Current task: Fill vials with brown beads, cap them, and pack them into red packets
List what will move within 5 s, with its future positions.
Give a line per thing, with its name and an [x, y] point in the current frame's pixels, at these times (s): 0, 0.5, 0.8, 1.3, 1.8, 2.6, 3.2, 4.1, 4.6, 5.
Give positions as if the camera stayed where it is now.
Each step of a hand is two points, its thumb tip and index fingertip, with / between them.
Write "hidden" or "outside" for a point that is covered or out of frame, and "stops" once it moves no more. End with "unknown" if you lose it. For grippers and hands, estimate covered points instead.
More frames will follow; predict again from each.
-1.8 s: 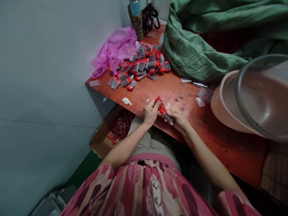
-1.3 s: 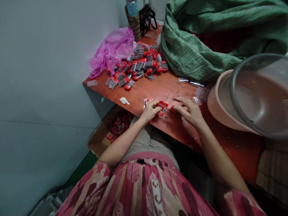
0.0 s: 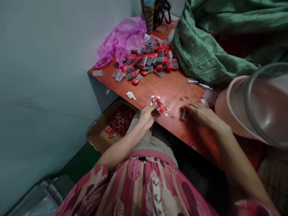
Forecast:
red-capped vial of brown beads: [184, 113] [176, 117] [172, 117] [172, 117] [174, 116] [172, 111] [171, 110] [169, 112] [161, 110] [111, 113]
red printed packet: [160, 106] [161, 105] [163, 106] [164, 105] [166, 105] [168, 106] [169, 105] [167, 109] [161, 107] [112, 113]
left hand: [157, 103]/[157, 106] [157, 101]/[158, 105] [160, 103]/[160, 105] [159, 100]/[160, 103] [162, 100]/[162, 103] [172, 109]/[172, 110] [174, 112]/[172, 112] [165, 106]/[169, 112] [163, 111]/[165, 113] [125, 114]/[132, 114]
right hand: [190, 113]/[183, 108] [179, 121]/[181, 122] [174, 121]/[177, 122] [173, 121]/[176, 122] [175, 120]/[179, 120] [175, 117]/[177, 114] [173, 115]/[175, 115] [169, 117]/[170, 108] [163, 116]/[162, 109] [155, 112]/[155, 103]

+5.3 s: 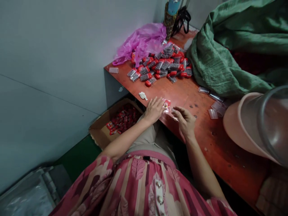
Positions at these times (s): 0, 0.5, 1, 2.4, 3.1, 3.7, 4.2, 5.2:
red-capped vial of brown beads: [171, 78] [171, 78] [173, 80] [165, 113] [166, 112] [165, 111] [166, 110] [130, 108]
red printed packet: [166, 106] [170, 102] [160, 102] [161, 100] [164, 97] [162, 99] [165, 102] [131, 107]
left hand: [166, 110]/[167, 104] [168, 106]/[170, 102] [160, 102]/[159, 107] [162, 100]/[162, 102] [167, 103]/[166, 107] [167, 103]/[167, 109] [168, 107]/[167, 113] [141, 110]/[145, 112]
right hand: [176, 112]/[175, 108] [173, 103]/[175, 98] [170, 84]/[171, 84] [166, 116]/[165, 115] [167, 114]/[165, 113] [167, 114]/[164, 116] [167, 114]/[165, 115] [169, 112]/[170, 111]

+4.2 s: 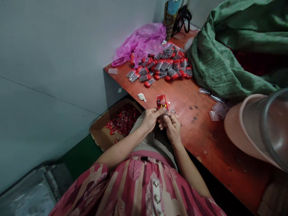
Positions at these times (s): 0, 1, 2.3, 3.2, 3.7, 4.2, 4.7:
red-capped vial of brown beads: [164, 112] [128, 109] hidden hidden hidden hidden hidden
red printed packet: [162, 104] [128, 109] hidden hidden hidden hidden hidden
red-capped vial of brown beads: [176, 76] [176, 76] [176, 76] [171, 82] [185, 100] [176, 105] [165, 113]
red printed packet: hidden [164, 107] [159, 102] [139, 98] [148, 103] [152, 103] [161, 104]
left hand: [165, 109]/[165, 116] [138, 111]/[144, 114] [158, 102]/[158, 107] [140, 96]/[141, 99] [148, 102]/[149, 104] [153, 101]/[154, 103] [163, 104]/[163, 106]
right hand: [165, 116]/[163, 117] [167, 114]/[169, 112] [165, 102]/[168, 98] [168, 87]/[171, 79] [179, 103]/[183, 96] unknown

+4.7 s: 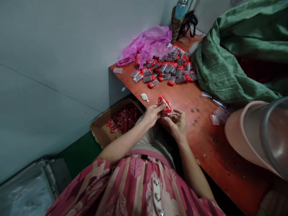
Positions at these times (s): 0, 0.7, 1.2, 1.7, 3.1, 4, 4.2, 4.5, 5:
red-capped vial of brown beads: [172, 80] [172, 80] [172, 80] [172, 80] [172, 80] [165, 101] [168, 103] [173, 108] [165, 115]
red printed packet: hidden hidden hidden [167, 108] [161, 104] [155, 102] [157, 106] [153, 106] [156, 105]
left hand: [166, 105]/[165, 107] [171, 112]/[171, 112] [170, 113]/[170, 114] [150, 113]/[151, 112] [161, 107]/[161, 110] [157, 103]/[156, 106] [159, 106]/[159, 109] [155, 103]/[154, 107] [157, 103]/[157, 105]
right hand: [166, 118]/[173, 111] [168, 116]/[177, 107] [169, 116]/[173, 114] [175, 114]/[176, 113] [166, 97]/[167, 94] [162, 104]/[164, 104] [161, 106]/[166, 105] [171, 111]/[170, 111] [165, 119]/[166, 115]

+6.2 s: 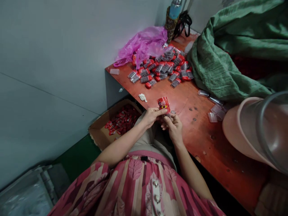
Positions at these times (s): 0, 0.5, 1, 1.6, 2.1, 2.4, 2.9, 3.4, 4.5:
red-capped vial of brown beads: [176, 82] [176, 82] [176, 82] [176, 82] [176, 82] [176, 82] [176, 82] [175, 83] [163, 113]
red printed packet: hidden hidden hidden [165, 107] [170, 104] [166, 105] [157, 104] [150, 101] [159, 102]
left hand: [167, 110]/[166, 114] [168, 111]/[166, 117] [165, 114]/[163, 118] [165, 111]/[164, 104] [166, 108]/[168, 104] [163, 105]/[165, 107] [157, 105]/[157, 108] [151, 100]/[149, 103] [162, 104]/[162, 106]
right hand: [166, 117]/[168, 116] [166, 117]/[170, 114] [164, 116]/[167, 115] [173, 115]/[173, 115] [171, 105]/[174, 102] [167, 105]/[171, 101] [174, 86]/[175, 92] [173, 85]/[175, 86] [162, 115]/[165, 113]

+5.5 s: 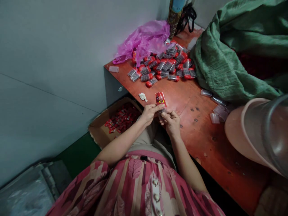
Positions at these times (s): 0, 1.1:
red-capped vial of brown beads: [162, 108] [137, 107]
red printed packet: [161, 100] [137, 107]
left hand: [165, 105]/[163, 109] [139, 112]/[143, 114]

